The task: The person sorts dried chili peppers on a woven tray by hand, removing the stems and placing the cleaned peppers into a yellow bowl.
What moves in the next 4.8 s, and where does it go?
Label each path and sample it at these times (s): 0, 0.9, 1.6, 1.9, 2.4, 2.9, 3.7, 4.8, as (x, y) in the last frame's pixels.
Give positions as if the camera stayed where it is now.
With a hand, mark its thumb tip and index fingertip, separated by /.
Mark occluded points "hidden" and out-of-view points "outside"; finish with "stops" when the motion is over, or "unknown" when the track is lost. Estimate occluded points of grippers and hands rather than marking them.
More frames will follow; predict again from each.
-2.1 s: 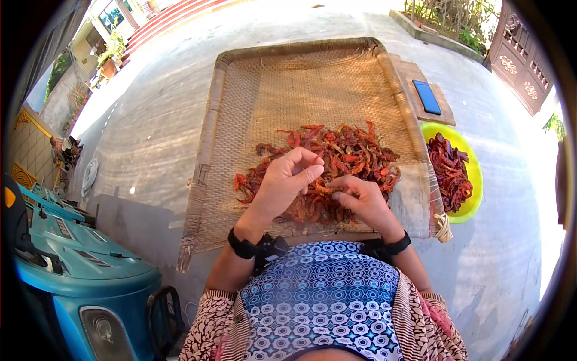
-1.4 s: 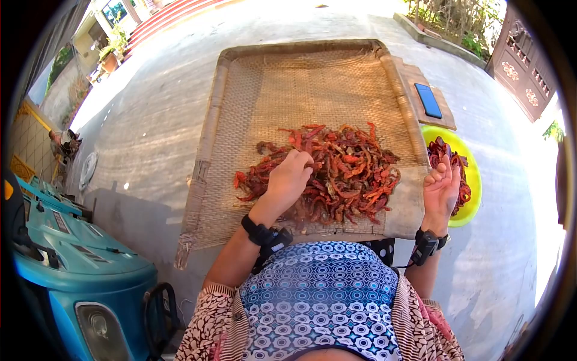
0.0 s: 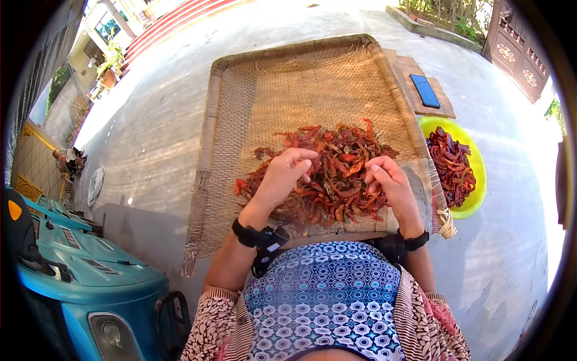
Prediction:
long orange-red dried chili pepper: hidden hidden (323, 180) (322, 179) (435, 134) hidden hidden hidden
left hand: (309, 162)/(315, 156) (333, 189)/(334, 173) (322, 177)/(318, 173) (324, 179)/(321, 175) (330, 191)/(333, 180) (331, 190)/(330, 184) (318, 218)/(308, 212) (320, 176)/(324, 177)
right hand: (375, 166)/(368, 167) (352, 176)/(352, 183) (420, 157)/(407, 156) (334, 196)/(337, 204) (435, 151)/(421, 152) (357, 189)/(355, 181) (445, 160)/(432, 153) (340, 194)/(340, 196)

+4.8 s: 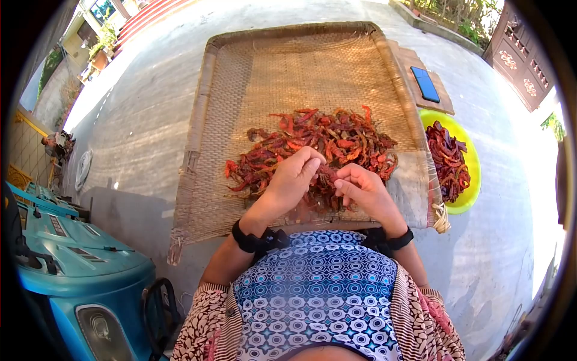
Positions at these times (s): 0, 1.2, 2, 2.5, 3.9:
reddish-brown dried chili pepper: hidden hidden (338, 173) (372, 151) hidden
left hand: (318, 161)/(322, 162) (306, 200)/(304, 192) (333, 180)/(330, 177) (304, 169)/(301, 162) (267, 167)/(263, 157)
right hand: (338, 181)/(337, 183) (395, 176)/(396, 172) (344, 180)/(339, 163) (380, 158)/(380, 147) (369, 134)/(358, 145)

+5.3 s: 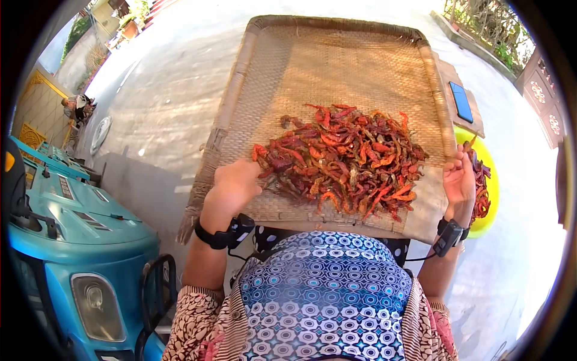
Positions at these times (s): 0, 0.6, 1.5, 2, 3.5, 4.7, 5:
left hand: (255, 187)/(253, 178) (289, 186)/(285, 180) (293, 179)/(295, 167) (301, 185)/(296, 180) (361, 183)/(356, 178) (324, 155)/(319, 148) (344, 167)/(338, 158)
right hand: (467, 154)/(460, 146) (372, 186)/(367, 178) (425, 158)/(411, 164) (420, 169)/(414, 162) (354, 190)/(353, 190) (384, 165)/(380, 161) (357, 170)/(357, 174)

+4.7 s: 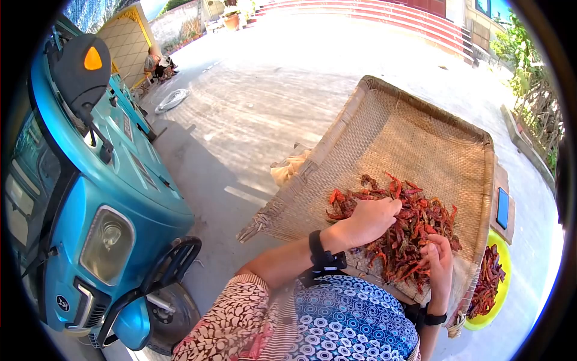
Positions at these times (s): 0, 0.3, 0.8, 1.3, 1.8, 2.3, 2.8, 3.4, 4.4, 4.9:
left hand: (394, 220)/(393, 214) (406, 234)/(404, 226) (398, 230)/(399, 223) (408, 238)/(409, 230) (408, 229)/(408, 222) (410, 239)/(411, 232) (410, 246)/(411, 238) (388, 227)/(393, 220) (405, 242)/(408, 235) (339, 198)/(343, 195)
right hand: (433, 243)/(430, 239) (414, 240)/(411, 244) (485, 243)/(477, 239) (417, 245)/(412, 246) (435, 245)/(427, 250) (478, 254)/(471, 246) (420, 248)/(413, 246) (495, 266)/(493, 257) (420, 254)/(418, 258) (494, 273)/(490, 265)

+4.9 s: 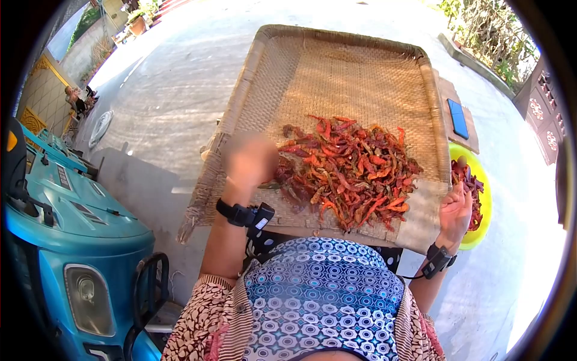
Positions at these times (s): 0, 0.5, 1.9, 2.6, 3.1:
short dark red dried chili pepper: hidden hidden (351, 184) (436, 167) hidden
left hand: (262, 160)/(265, 155) (325, 170)/(320, 167) (323, 176)/(324, 174) (336, 177)/(336, 168) (343, 157)/(342, 146)
right hand: (469, 189)/(463, 181) (373, 188)/(372, 179) (368, 187)/(365, 179) (444, 176)/(439, 175) (444, 179)/(435, 173)

